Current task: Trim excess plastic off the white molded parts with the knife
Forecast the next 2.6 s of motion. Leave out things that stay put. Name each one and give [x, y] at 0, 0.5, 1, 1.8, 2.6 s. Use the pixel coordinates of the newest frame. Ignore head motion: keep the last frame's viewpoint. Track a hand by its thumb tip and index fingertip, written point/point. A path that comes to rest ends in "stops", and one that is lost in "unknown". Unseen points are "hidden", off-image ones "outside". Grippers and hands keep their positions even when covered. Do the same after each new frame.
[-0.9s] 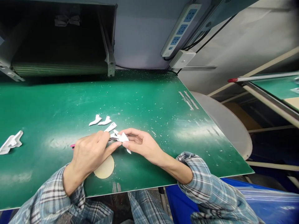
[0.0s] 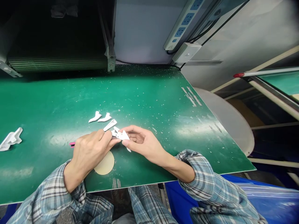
white molded plastic part: [124, 137] [128, 130] [127, 130] [123, 132] [122, 133]
pink utility knife: [95, 139] [110, 133] [112, 138] [107, 142] [108, 136]
left hand: [118, 138]/[104, 143] [110, 135]/[116, 130] [116, 139]/[119, 133] [116, 137]/[114, 133] [117, 139]/[111, 136]
right hand: [122, 143]/[119, 134] [130, 128]/[121, 122] [129, 128]/[121, 121] [125, 134]/[120, 125] [126, 133]/[118, 129]

